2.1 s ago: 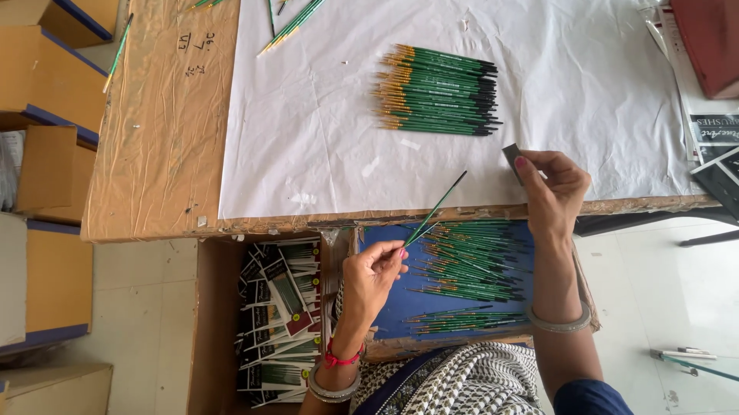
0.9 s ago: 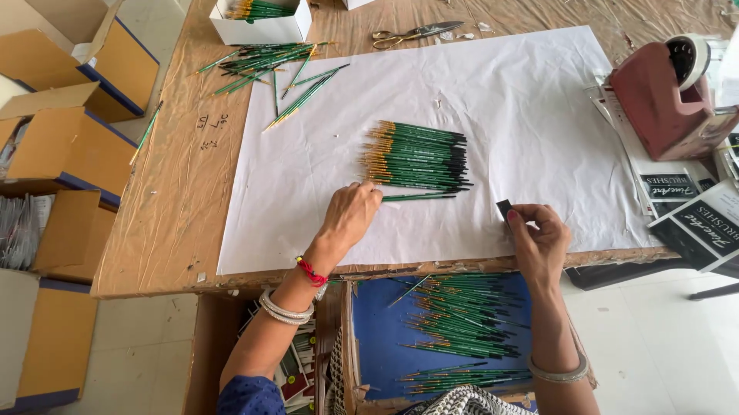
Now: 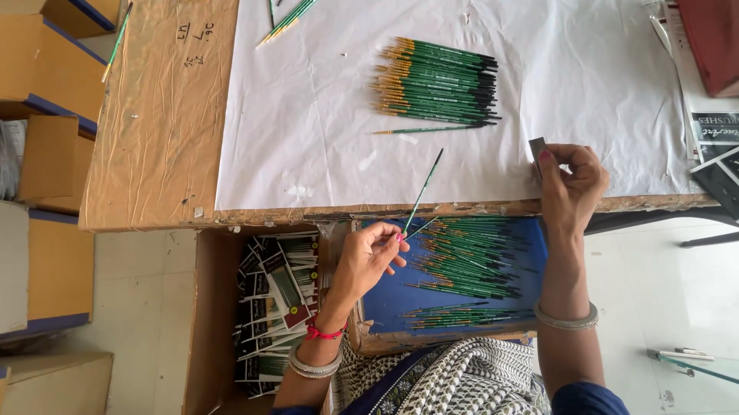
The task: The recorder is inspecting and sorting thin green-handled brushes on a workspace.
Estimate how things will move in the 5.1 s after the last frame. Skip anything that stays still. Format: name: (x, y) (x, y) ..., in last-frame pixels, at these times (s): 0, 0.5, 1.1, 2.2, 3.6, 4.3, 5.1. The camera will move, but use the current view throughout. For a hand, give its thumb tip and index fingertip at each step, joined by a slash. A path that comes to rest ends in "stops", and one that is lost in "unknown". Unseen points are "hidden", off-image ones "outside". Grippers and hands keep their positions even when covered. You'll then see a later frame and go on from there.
small dark metal blade: (539, 156) (499, 178) (493, 172) (538, 154) stops
thin green paintbrush: (421, 194) (417, 200) (411, 192) (347, 21) stops
thin green paintbrush: (425, 129) (425, 129) (425, 129) (435, 149) (427, 196) (420, 195) (411, 205)
left hand: (398, 237)/(404, 235) (399, 240)/(408, 245) (386, 239)/(392, 237) (389, 158)/(387, 158) (393, 224)/(393, 216) (388, 226)/(387, 218) (375, 233)/(375, 224)
right hand: (545, 153)/(544, 150) (509, 182)/(510, 184) (501, 176)/(502, 168) (546, 157)/(546, 150) (543, 153)/(543, 149) stops

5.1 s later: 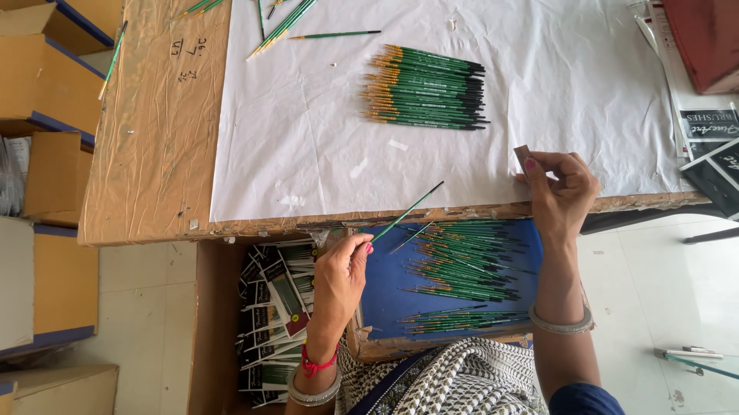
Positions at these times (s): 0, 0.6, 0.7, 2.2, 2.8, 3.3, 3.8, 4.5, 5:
small dark metal blade: (523, 158) (416, 207) (415, 208) (412, 210) (419, 203) (514, 157) (522, 159) (524, 154) (429, 196)
thin green paintbrush: (404, 214) (406, 228) (405, 230) (405, 234) (405, 235) hidden hidden hidden hidden
thin green paintbrush: hidden hidden hidden hidden hidden hidden (428, 137) (424, 214) (413, 227)
left hand: (368, 245)/(368, 235) (386, 268)/(384, 258) (388, 271)/(385, 259) (390, 275)/(385, 263) (389, 274)/(383, 263) (390, 173)/(394, 166) (381, 126)/(378, 135) (393, 248)/(393, 236) (395, 255)/(392, 248)
right hand: (530, 158)/(530, 154) (420, 209)/(420, 198) (418, 211)/(418, 199) (415, 211)/(414, 202) (425, 204)/(421, 197) (520, 159)/(522, 153) (528, 160)/(526, 155) (532, 155)/(532, 152) (435, 197)/(429, 186)

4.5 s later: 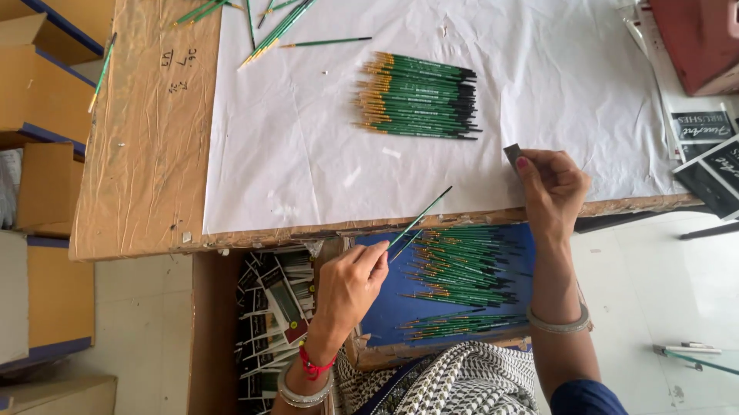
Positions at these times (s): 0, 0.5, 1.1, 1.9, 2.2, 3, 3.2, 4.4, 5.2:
small dark metal blade: (514, 158) (421, 201) (418, 213) (416, 213) (415, 211) (412, 212) (415, 209) stops
thin green paintbrush: (416, 220) (406, 233) (402, 237) stops
left hand: (385, 255)/(385, 242) (388, 262)/(385, 254) (391, 264)/(381, 264) stops
right hand: (521, 159)/(522, 156) (427, 202)/(420, 191) (417, 215)/(414, 204) (412, 217)/(410, 207) (413, 213)/(410, 203) (410, 215)/(407, 205) (415, 211)/(411, 201) stops

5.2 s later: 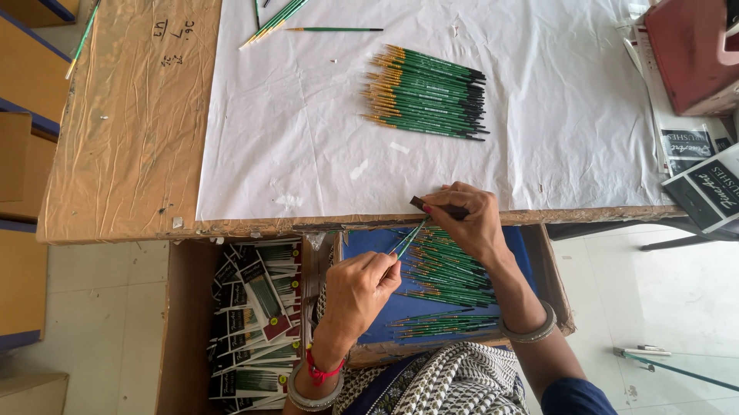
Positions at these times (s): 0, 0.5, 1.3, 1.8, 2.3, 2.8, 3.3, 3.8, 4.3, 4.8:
small dark metal blade: (428, 206) (426, 208) (441, 192) (501, 147) (517, 165) (464, 191) (443, 209) stops
thin green paintbrush: (413, 234) (414, 234) (420, 230) (440, 247) (437, 227) (436, 226) (428, 234) stops
left hand: (399, 262)/(391, 264) (398, 262)/(390, 264) (397, 263)/(392, 257) (408, 270)/(407, 261) (402, 254)/(402, 247) (404, 257)/(403, 252) (405, 261)/(402, 260) stops
right hand: (429, 208)/(426, 196) (427, 210)/(423, 199) (445, 195)/(440, 187) (507, 155)/(508, 143) (524, 167)/(525, 160) (471, 196)/(470, 187) (444, 211)/(441, 200) (441, 214)/(438, 203) stops

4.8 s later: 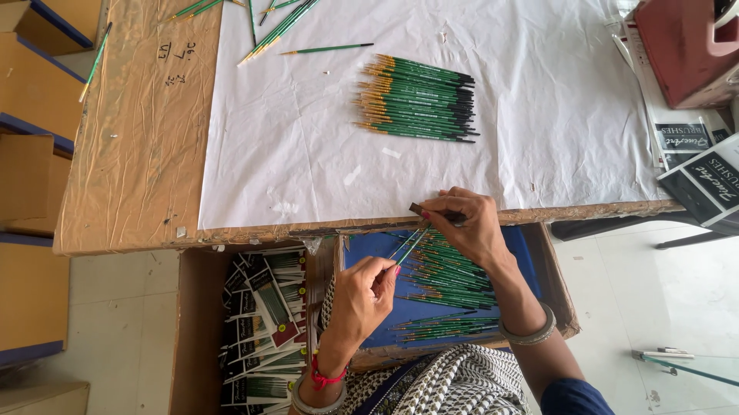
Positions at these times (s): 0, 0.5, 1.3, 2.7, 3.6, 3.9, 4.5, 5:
small dark metal blade: (427, 212) (527, 158) (534, 161) (410, 228) (406, 228) (404, 228) (484, 131) (517, 159)
thin green paintbrush: hidden hidden (430, 157) (425, 216) (418, 219) (418, 218) (437, 250) (429, 225)
left hand: (397, 268)/(394, 268) (423, 245)/(420, 235) (383, 138)/(383, 141) (405, 256)/(403, 261) (403, 257)/(401, 264) (402, 258)/(400, 264) (407, 278)/(409, 267) (391, 255)/(394, 246)
right hand: (428, 216)/(423, 202) (532, 161)/(535, 152) (541, 163)/(540, 154) (419, 233)/(415, 223) (416, 229)/(413, 218) (417, 230)/(413, 218) (491, 139)/(490, 132) (524, 158)/(526, 152)

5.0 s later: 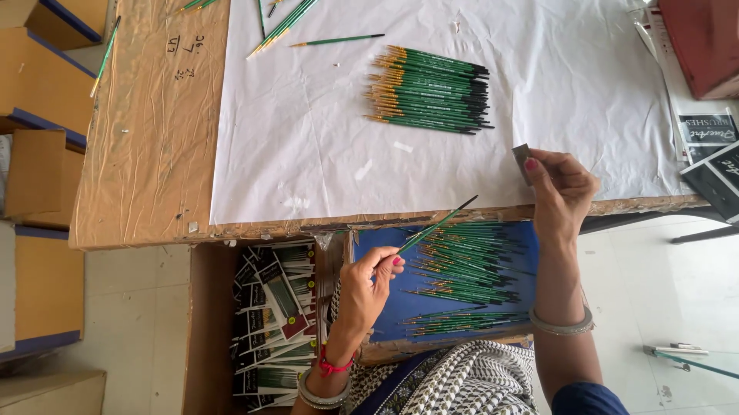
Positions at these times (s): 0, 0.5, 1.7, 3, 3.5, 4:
small dark metal blade: (523, 160) (470, 192) (415, 215) (538, 161) (543, 162) (521, 172)
thin green paintbrush: (434, 227) (426, 221) (411, 226) hidden hidden hidden
thin green paintbrush: hidden hidden hidden hidden (436, 131) (435, 203)
left hand: (396, 258)/(399, 248) (390, 259)/(395, 252) (393, 263)/(398, 263) (388, 134)/(393, 131) (385, 130)/(381, 134) (415, 250)/(417, 247)
right hand: (530, 160)/(532, 154) (479, 197)/(478, 189) (423, 216)/(420, 207) (546, 162)/(543, 156) (551, 162)/(548, 157) (528, 174)/(530, 165)

